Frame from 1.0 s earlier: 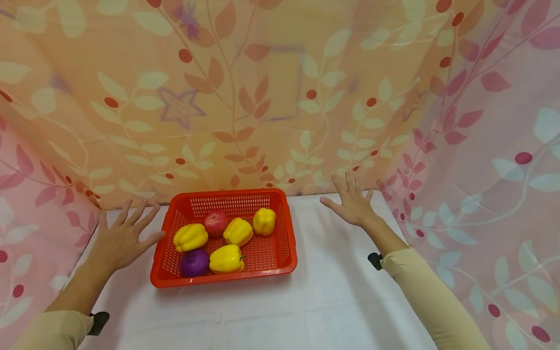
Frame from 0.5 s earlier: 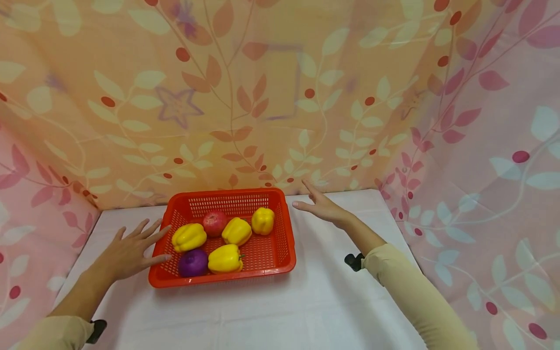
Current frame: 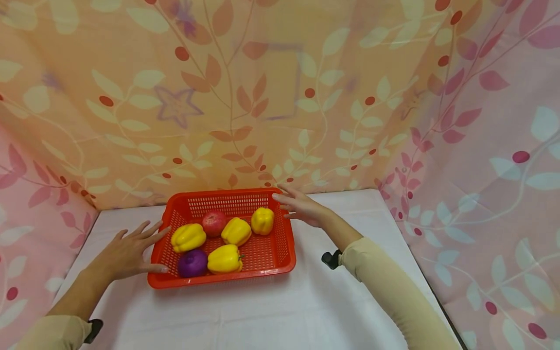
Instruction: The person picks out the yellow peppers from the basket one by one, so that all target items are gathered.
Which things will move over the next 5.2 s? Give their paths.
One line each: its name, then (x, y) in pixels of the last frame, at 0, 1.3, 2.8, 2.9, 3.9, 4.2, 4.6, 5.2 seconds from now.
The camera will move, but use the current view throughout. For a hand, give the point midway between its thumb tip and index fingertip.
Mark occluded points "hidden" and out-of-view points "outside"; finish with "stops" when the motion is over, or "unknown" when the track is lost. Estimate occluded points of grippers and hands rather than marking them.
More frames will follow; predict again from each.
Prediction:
yellow bell pepper: (263, 221) (263, 221) (257, 215) (256, 212) (306, 190) (323, 195) (339, 207) (349, 213)
right hand: (274, 191) (256, 200) (252, 210) (251, 206) (305, 184) (322, 190) (339, 201) (350, 205)

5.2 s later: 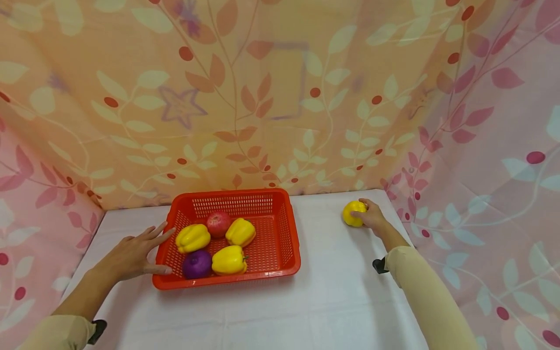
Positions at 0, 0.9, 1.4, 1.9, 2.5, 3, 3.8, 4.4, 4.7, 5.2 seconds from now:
yellow bell pepper: (241, 232) (241, 232) (241, 232) (241, 232) (241, 232) (241, 232) (241, 232) (239, 233) (239, 232) (243, 216)
right hand: (356, 206) (356, 201) (336, 186) (298, 190) (262, 209) (248, 219) (231, 226) (232, 231) (234, 229) (239, 212)

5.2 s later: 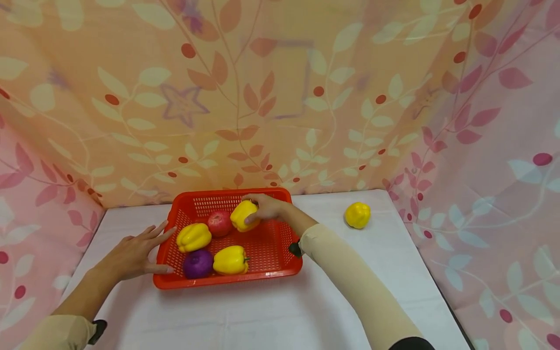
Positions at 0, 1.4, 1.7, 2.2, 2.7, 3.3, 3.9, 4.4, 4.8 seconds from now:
yellow bell pepper: (245, 216) (313, 201) (320, 204) (324, 216) stops
right hand: (240, 212) (312, 196) (318, 199) (323, 209) (323, 209) (325, 204) (297, 193) (263, 207) (245, 226)

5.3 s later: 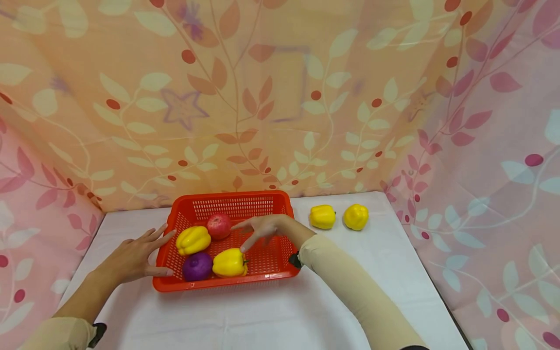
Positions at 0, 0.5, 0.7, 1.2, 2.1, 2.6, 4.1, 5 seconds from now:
yellow bell pepper: (229, 262) (229, 262) (229, 262) (230, 263) (232, 258) (262, 241) (354, 226) (360, 240)
right hand: (233, 242) (225, 258) (224, 260) (222, 261) (224, 257) (257, 239) (355, 222) (361, 235)

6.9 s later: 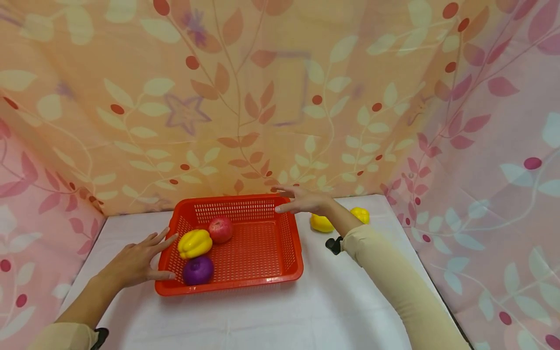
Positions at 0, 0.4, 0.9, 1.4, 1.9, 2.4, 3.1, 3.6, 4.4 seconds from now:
yellow bell pepper: (195, 244) (195, 244) (195, 244) (195, 244) (195, 244) (195, 243) (196, 241) (196, 240) (230, 228)
right hand: (272, 199) (243, 216) (212, 229) (195, 235) (191, 236) (188, 239) (192, 239) (192, 237) (230, 230)

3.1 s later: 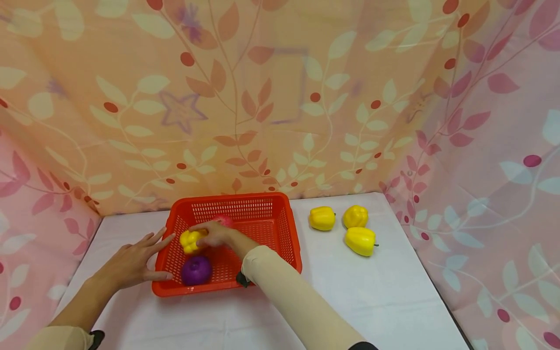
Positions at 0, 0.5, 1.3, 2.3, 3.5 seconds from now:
yellow bell pepper: (193, 241) (194, 240) (227, 228) (311, 219) (329, 245)
right hand: (190, 239) (189, 238) (228, 230) (315, 227) (334, 252)

